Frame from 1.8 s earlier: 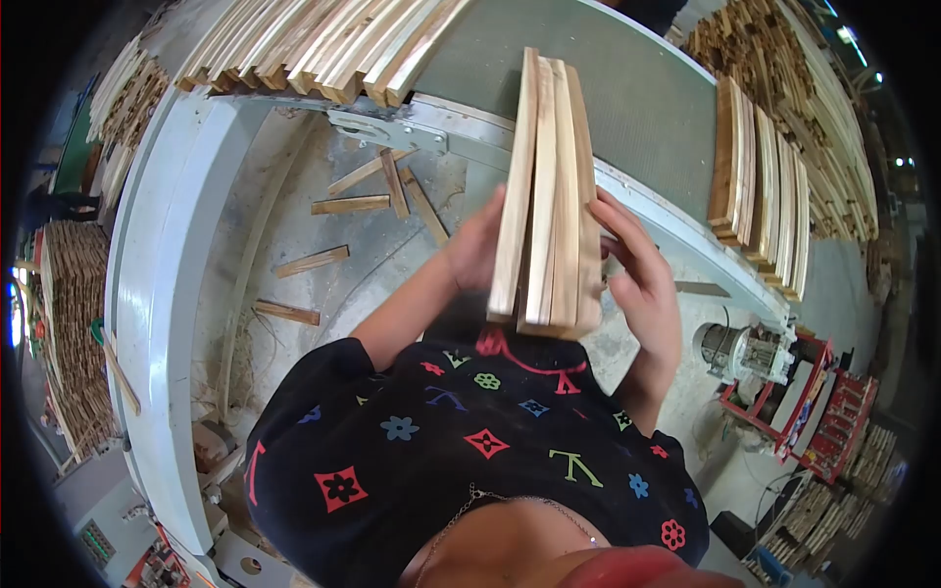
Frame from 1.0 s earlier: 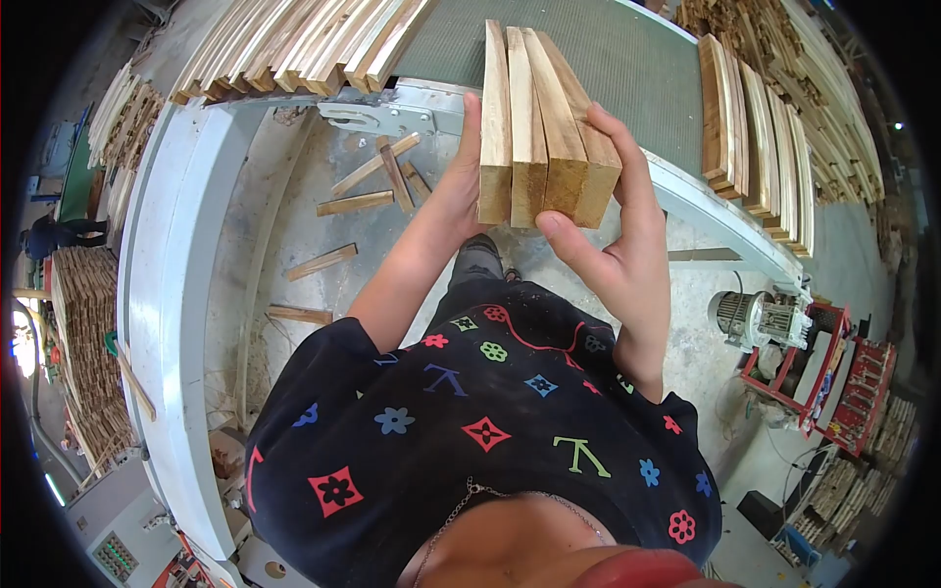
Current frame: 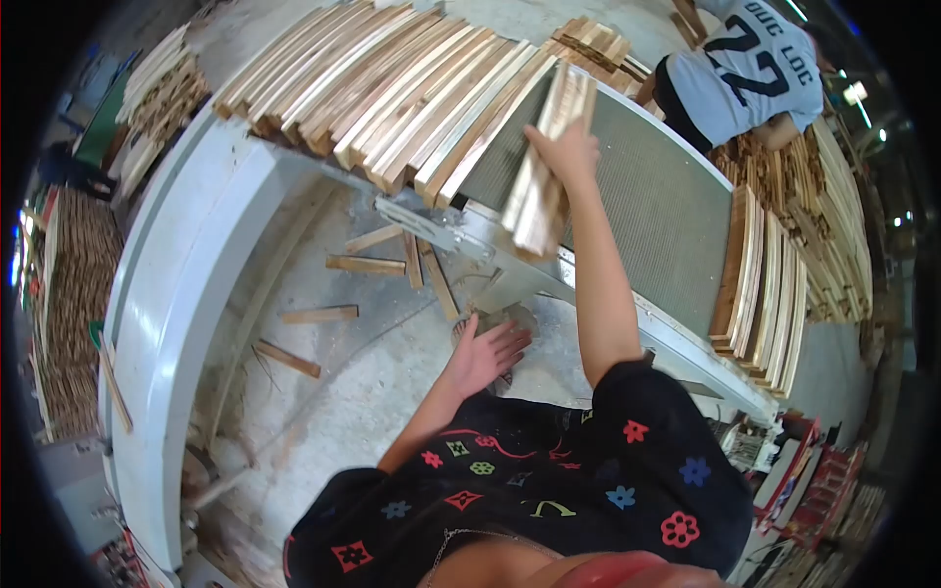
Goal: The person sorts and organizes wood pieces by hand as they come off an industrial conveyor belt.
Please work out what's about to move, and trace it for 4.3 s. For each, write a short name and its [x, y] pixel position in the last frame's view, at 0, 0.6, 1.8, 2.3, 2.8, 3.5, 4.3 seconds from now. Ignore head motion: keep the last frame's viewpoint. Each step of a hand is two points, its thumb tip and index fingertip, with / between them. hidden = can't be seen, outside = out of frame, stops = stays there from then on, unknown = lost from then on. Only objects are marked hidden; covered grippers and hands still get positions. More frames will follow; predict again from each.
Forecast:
bundle of curved wooden slats: [550, 159] [518, 131] stops
bundle of curved wooden slats: [735, 272] [736, 263] [627, 359] [653, 400] [635, 399] [604, 371] [584, 359]
left hand: [473, 313]/[518, 323] [445, 332]/[448, 339] [596, 348]/[624, 368] [633, 349]/[666, 369] [577, 370]/[615, 394] [569, 377]/[601, 399] [554, 369]/[589, 385]
right hand: [527, 135]/[584, 120] [732, 280]/[760, 289] [643, 444]/[668, 393] [651, 500]/[694, 492] [753, 557]/[802, 503] [736, 392]/[703, 361] [650, 370]/[632, 373]

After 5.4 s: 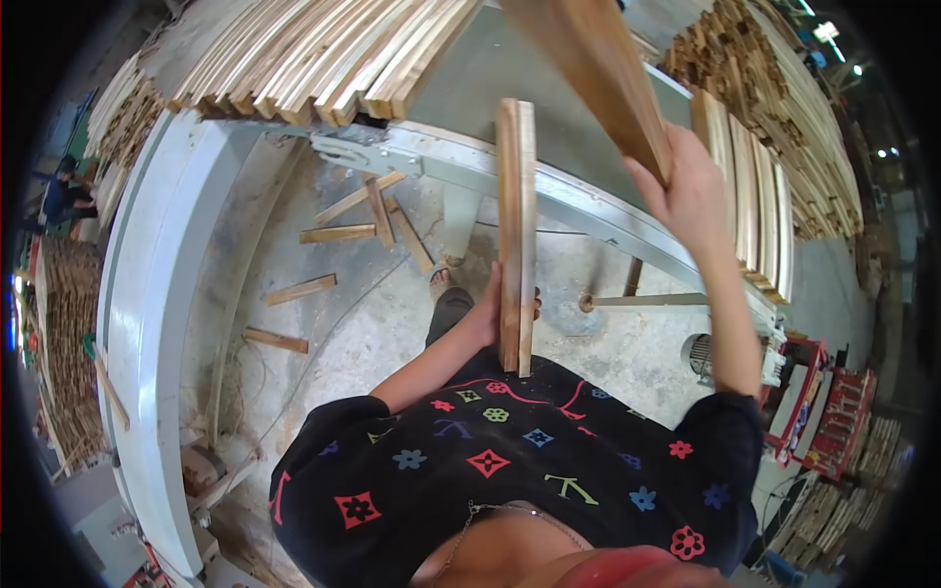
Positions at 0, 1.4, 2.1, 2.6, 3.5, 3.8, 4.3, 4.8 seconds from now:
bundle of curved wooden slats: [516, 235] [473, 72] [432, 56] stops
bundle of curved wooden slats: [715, 162] [715, 162] [697, 158] [693, 152] [592, 283] [599, 279] [597, 265] [588, 251]
left hand: [494, 261]/[533, 282] [462, 226]/[519, 254] [551, 273]/[564, 299] [572, 302]/[586, 333] [546, 299]/[584, 328] [561, 297]/[594, 324] [561, 281]/[588, 327] [550, 263]/[598, 291]
right hand: [635, 161]/[653, 131] [455, 42]/[509, 35] [703, 173]/[727, 174] [708, 168]/[718, 160] [626, 300]/[634, 288] [636, 277]/[665, 264] [733, 260]/[776, 235] [622, 291]/[616, 286]

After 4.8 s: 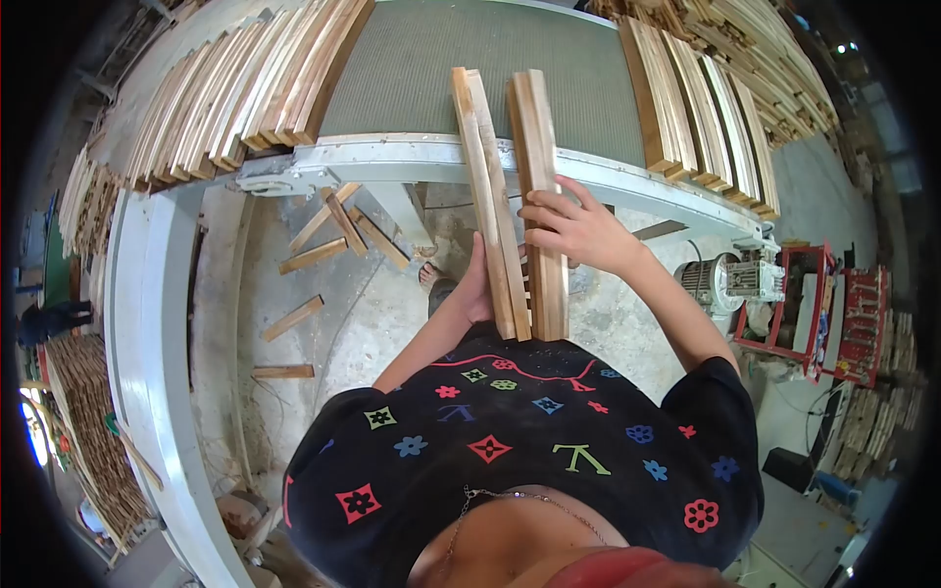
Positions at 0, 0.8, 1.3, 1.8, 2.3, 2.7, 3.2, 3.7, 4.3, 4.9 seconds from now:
bundle of curved wooden slats: [515, 206] [507, 209] [533, 211] [517, 225] [504, 219] [521, 212] [475, 147] [327, 74] stops
bundle of curved wooden slats: [656, 100] [656, 100] [656, 100] [656, 100] [656, 100] [656, 100] [656, 100] [656, 100] [598, 119] [526, 222]
left hand: [471, 230]/[538, 245] [477, 235]/[543, 244] [506, 236]/[553, 241] [479, 238]/[534, 244] [455, 255]/[530, 256] [497, 252]/[541, 254] [451, 217]/[514, 215] [386, 268]/[421, 268] [498, 234]/[530, 252] [488, 266]/[543, 282]
right hand: [551, 238]/[541, 234] [480, 272]/[454, 218] [545, 151]/[565, 155] [531, 196]/[533, 178] [499, 284]/[481, 239] [540, 154]/[561, 161] [446, 135]/[492, 101] [399, 29]/[423, 24] [597, 125]/[640, 107] [555, 236]/[565, 221]

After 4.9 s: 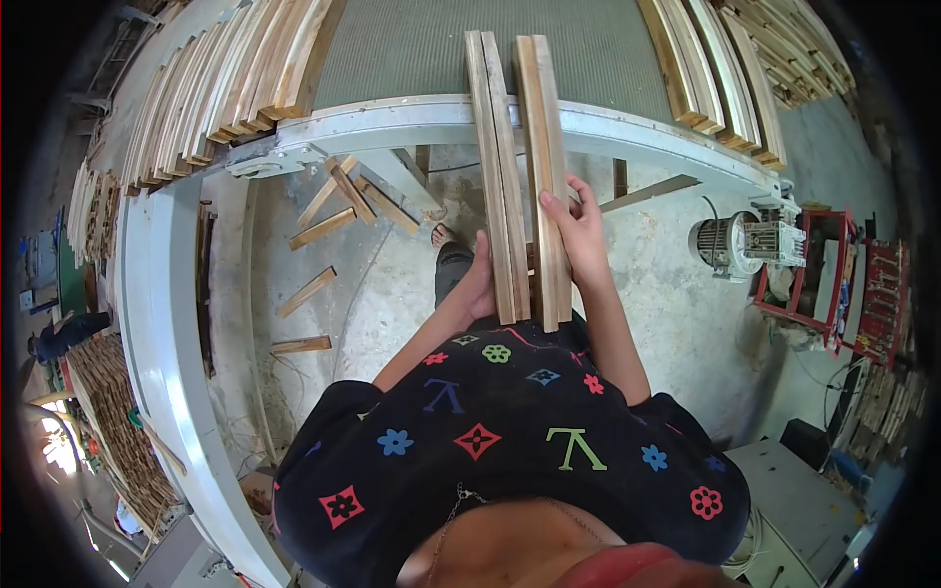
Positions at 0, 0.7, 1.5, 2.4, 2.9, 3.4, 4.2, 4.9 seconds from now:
bundle of curved wooden slats: [520, 179] [488, 179] [500, 183] [474, 176] [488, 161] [470, 164] [474, 165] [467, 152]
left hand: [475, 229]/[539, 243] [467, 227]/[545, 248] [465, 221]/[527, 229] [442, 224]/[511, 233] [474, 215]/[515, 214] [461, 215]/[508, 223] [470, 219]/[519, 224] [464, 207]/[508, 204]
right hand: [542, 193]/[557, 176] [613, 183]/[600, 150] [513, 193]/[530, 153] [454, 231]/[394, 194] [491, 111]/[527, 100] [477, 168]/[500, 125] [409, 107]/[436, 75] [443, 156]/[487, 86]

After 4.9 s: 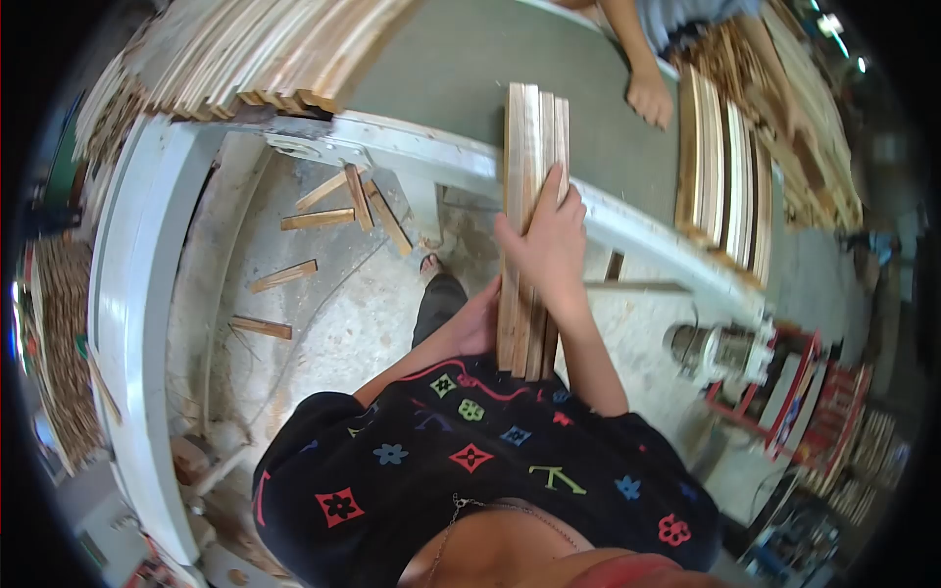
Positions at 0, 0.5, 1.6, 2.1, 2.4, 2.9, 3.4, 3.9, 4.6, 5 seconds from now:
bundle of curved wooden slats: [534, 232] [408, 49] [380, 54] stops
bundle of curved wooden slats: [700, 159] [700, 159] [692, 159] [671, 158] [590, 203] [541, 255] [556, 243] [548, 245] [543, 236] [489, 90]
left hand: [497, 270]/[534, 277] [382, 259]/[437, 249] [451, 284]/[449, 291] [461, 294]/[458, 300] [542, 266]/[578, 289] [496, 287]/[556, 318] [517, 271]/[563, 290] [506, 265]/[557, 289] [536, 293]/[566, 307] [438, 223]/[493, 229]
right hand: [501, 219]/[563, 169] [408, 9]/[462, 3] [666, 211]/[713, 228] [664, 170]/[699, 156] [567, 275]/[628, 232] [552, 312]/[522, 271] [594, 200]/[606, 211] [512, 309]/[503, 261] [532, 218]/[596, 181] [471, 39]/[534, 29]

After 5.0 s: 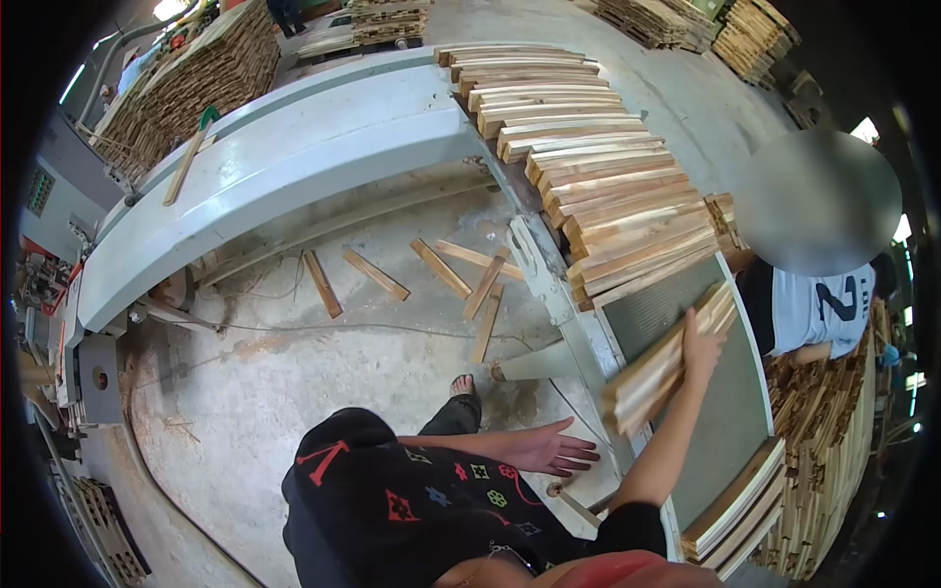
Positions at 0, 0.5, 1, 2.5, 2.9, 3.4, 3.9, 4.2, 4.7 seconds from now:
bundle of curved wooden slats: [670, 357] [664, 311] stops
bundle of curved wooden slats: [735, 497] [735, 497] [735, 497] [607, 476] [632, 471] [596, 459] [592, 461] [596, 460] [581, 481]
left hand: [573, 418]/[594, 448] [540, 408]/[550, 430] [539, 408]/[548, 425] [607, 487]/[618, 535] [669, 489]/[676, 509] [593, 488]/[600, 519] [579, 481]/[584, 510] [581, 479]/[587, 516] [548, 484]/[549, 517]
right hand: [692, 313]/[725, 335] [683, 345]/[677, 343] [696, 381]/[691, 374] outside/[633, 563] outside/[677, 584] [621, 525]/[628, 511] [614, 512]/[629, 501] [616, 511]/[636, 500] [568, 527]/[565, 510]

